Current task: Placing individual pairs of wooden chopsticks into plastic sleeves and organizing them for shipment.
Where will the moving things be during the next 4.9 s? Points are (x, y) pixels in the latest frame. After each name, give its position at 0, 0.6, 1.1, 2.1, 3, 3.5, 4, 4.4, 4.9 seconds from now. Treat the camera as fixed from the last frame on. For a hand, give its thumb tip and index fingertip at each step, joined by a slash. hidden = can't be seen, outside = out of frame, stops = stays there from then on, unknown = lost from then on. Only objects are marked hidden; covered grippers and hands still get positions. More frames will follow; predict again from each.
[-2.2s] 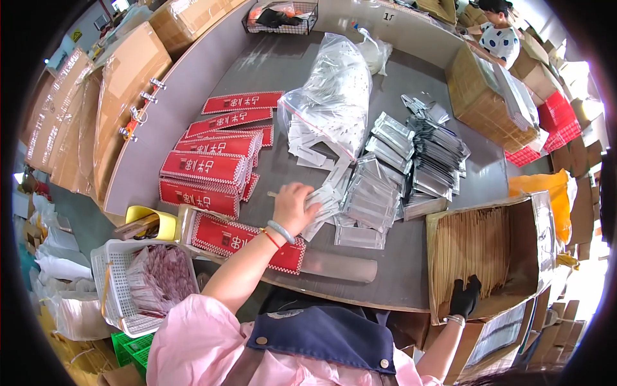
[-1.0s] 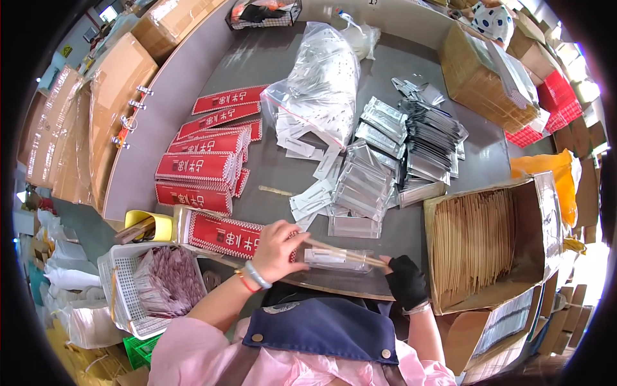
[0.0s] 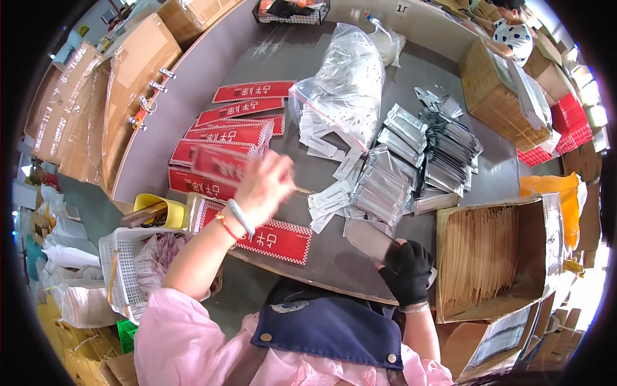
flat metal guide blade: (384, 249) (353, 263) (343, 262) (343, 262) (381, 255) (368, 262) (331, 255) (347, 261) (347, 261)
red printed sleeve: (233, 168) (217, 141) stops
red printed sleeve: (256, 234) (255, 231) (254, 233) (258, 232) (249, 194) (243, 102) stops
small white packet: hidden hidden (332, 193) (346, 265) hidden hidden hidden hidden hidden
small white packet: hidden hidden hidden hidden hidden hidden hidden (330, 203) (380, 189)
left hand: (285, 202)/(287, 195) (311, 251)/(294, 211) (323, 198)/(323, 195) (312, 268)/(322, 239) (297, 228)/(304, 225) (311, 250)/(293, 211) (312, 253)/(294, 212) (318, 213)/(321, 204) (370, 193)/(378, 180)
right hand: (378, 269)/(395, 245) (341, 277)/(352, 251) (448, 267)/(459, 262) (396, 275)/(394, 266) (371, 274)/(388, 249) (358, 276)/(372, 253) (318, 270)/(330, 243) (425, 263)/(437, 252) (458, 284)/(462, 282)

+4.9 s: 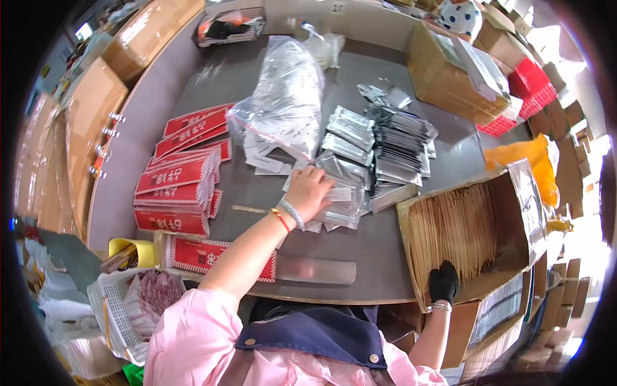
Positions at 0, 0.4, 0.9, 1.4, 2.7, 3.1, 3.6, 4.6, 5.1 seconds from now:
flat metal guide blade: (310, 270) (310, 270) (310, 270) (319, 271) (316, 269) (316, 269) (316, 269) (317, 266) (336, 266)
red printed sleeve: (220, 260) (220, 260) (234, 261) (231, 264) (185, 146) stops
red printed sleeve: hidden hidden hidden (216, 253) (216, 253) (216, 253) (227, 258) (221, 256) (167, 176)
pair of wooden chopsticks: hidden (420, 234) (318, 264) hidden hidden hidden hidden hidden hidden
small white packet: (336, 194) (320, 260) (312, 274) hidden hidden hidden hidden hidden hidden
small white packet: hidden hidden hidden hidden (291, 216) (335, 234) (309, 269) hidden hidden
clear plastic packet: (339, 202) (326, 267) (326, 272) hidden hidden hidden hidden hidden hidden
clear plastic packet: hidden (335, 235) (335, 235) (335, 235) (335, 235) (342, 232) (322, 269) hidden hidden
left hand: (328, 200)/(333, 185) (312, 265)/(312, 254) (293, 285)/(296, 255) (297, 278)/(298, 272) (284, 230)/(279, 216) (330, 244)/(325, 234) (296, 277)/(299, 260) (288, 266)/(292, 265) (282, 264)/(258, 229)
right hand: (439, 270)/(443, 268) (437, 265)/(435, 265) (352, 275)/(352, 266) (322, 288)/(329, 259) (350, 262)/(360, 246) (436, 271)/(443, 265) (412, 267)/(412, 259) (327, 282)/(332, 254) (338, 280)/(345, 254)

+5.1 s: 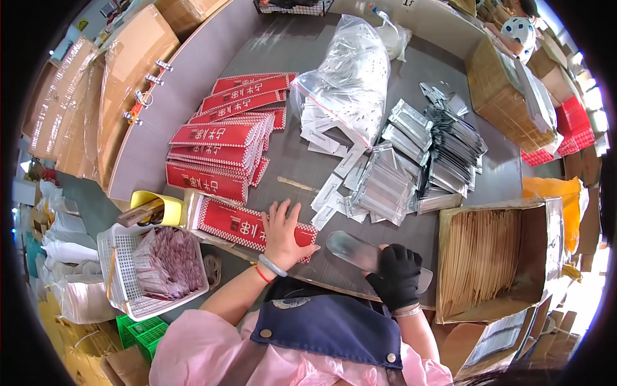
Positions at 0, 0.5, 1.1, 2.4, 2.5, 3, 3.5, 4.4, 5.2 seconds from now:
flat metal guide blade: (372, 259) (334, 247) (348, 255) (348, 255) (348, 255) (348, 255) (348, 255) (371, 260) (349, 254)
red printed sleeve: (255, 228) (256, 224) (254, 229) (254, 229) (254, 229) (256, 227) (276, 234) (210, 140) (210, 140)
pair of wooden chopsticks: hidden hidden hidden (434, 234) (430, 231) (353, 254) hidden hidden hidden
small white packet: hidden (328, 195) (326, 183) (374, 191) (378, 191) (338, 256) hidden hidden hidden
clear plastic packet: hidden hidden hidden (385, 180) (387, 189) (354, 257) hidden hidden hidden
left hand: (315, 246)/(298, 206) (325, 222)/(315, 194) (318, 187)/(314, 182) (374, 195)/(379, 182) (374, 207)/(377, 194) (312, 262)/(320, 233) (336, 259)/(350, 239) (317, 247)/(299, 208) (306, 213)/(292, 174)
right hand: (369, 273)/(383, 249) (343, 259)/(356, 233) (453, 277)/(459, 276) (418, 258)/(417, 253) (418, 258)/(417, 253) (386, 270)/(383, 260) (341, 267)/(352, 246) (366, 275)/(380, 251) (446, 113)/(457, 108)

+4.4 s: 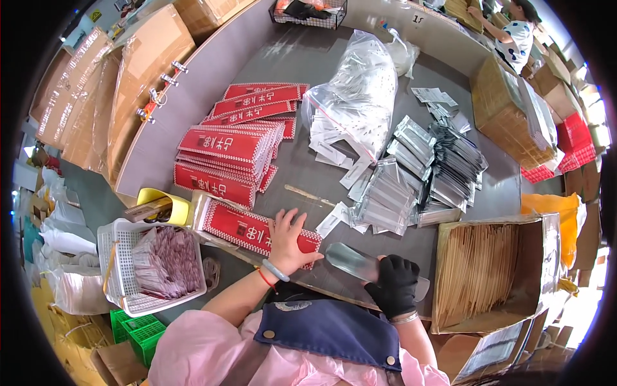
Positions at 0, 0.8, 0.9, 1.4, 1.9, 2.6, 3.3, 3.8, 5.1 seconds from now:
flat metal guide blade: (371, 269) (350, 261) stops
white shipping label: (428, 96) (428, 96) (428, 96) (429, 101) (429, 103) (428, 100) (434, 91) (412, 166) (371, 255)
left hand: (318, 255)/(303, 216) (309, 221)/(298, 182) (309, 225)/(298, 183) (310, 238)/(293, 199) (310, 240)/(296, 197) (311, 239)/(296, 198) (299, 213)/(300, 189) (355, 219)/(348, 185) (363, 250)/(363, 239)
right hand: (366, 284)/(380, 260) (449, 129)/(461, 125) (461, 108)/(472, 108) (437, 104)/(456, 102) (437, 106)/(451, 107) (437, 111)/(447, 112) (447, 90)/(451, 87) (445, 170)/(454, 155) (389, 265)/(393, 259)

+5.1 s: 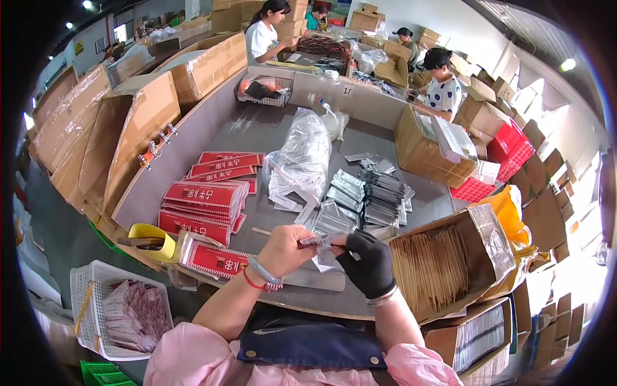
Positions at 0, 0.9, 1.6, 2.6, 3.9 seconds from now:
white shipping label: (323, 247) (276, 232) (220, 185) (174, 183) (159, 184)
left hand: (317, 248)/(316, 242) (265, 226)/(265, 223) (203, 183)/(213, 182) (172, 186)/(173, 188) (156, 186)/(155, 188)
right hand: (337, 251)/(338, 244) (285, 228)/(286, 220) (226, 178)/(229, 176) (163, 156)/(156, 149) (150, 162)/(150, 163)

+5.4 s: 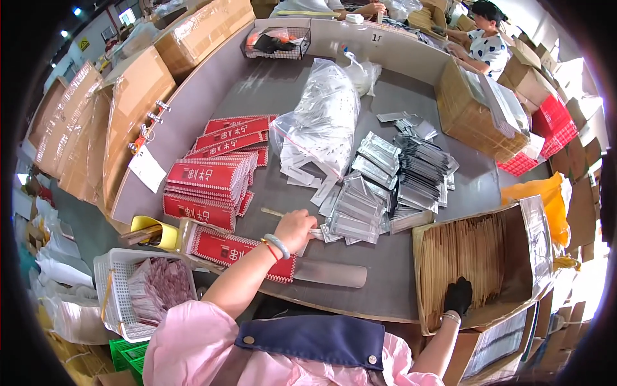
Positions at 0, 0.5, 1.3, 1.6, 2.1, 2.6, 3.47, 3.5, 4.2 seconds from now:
flat metal guide blade: (327, 273) (327, 273) (327, 273) (327, 273) (327, 273) (354, 262) (322, 271) (313, 268) (313, 265)
red printed sleeve: (243, 255) (243, 255) (243, 255) (249, 252) (261, 259) (231, 216) (203, 173) stops
red printed sleeve: hidden hidden hidden hidden (202, 243) (202, 243) (243, 254) stops
pair of wooden chopsticks: hidden hidden (375, 249) (339, 267) (326, 268) hidden hidden hidden hidden
small white packet: (316, 233) (339, 212) (342, 228) (331, 275) (326, 276) hidden hidden hidden hidden
small white packet: hidden hidden hidden (304, 237) (304, 237) (304, 237) (304, 237) (304, 237) (298, 220)
clear plastic packet: hidden hidden (350, 236) (344, 276) (335, 273) hidden hidden hidden hidden
left hand: (311, 235)/(312, 228) (328, 215)/(327, 206) (332, 240)/(332, 230) (306, 279)/(310, 256) (310, 285)/(319, 257) (279, 244)/(286, 240) (300, 272)/(280, 235) (300, 272)/(281, 236) (297, 230)/(302, 218)
right hand: (451, 285)/(459, 279) (461, 288)/(466, 284) (385, 285)/(385, 274) (372, 285)/(369, 274) (345, 280)/(347, 269) (352, 284)/(364, 259) (324, 294)/(331, 268) (320, 292)/(326, 265) (444, 292)/(450, 289)

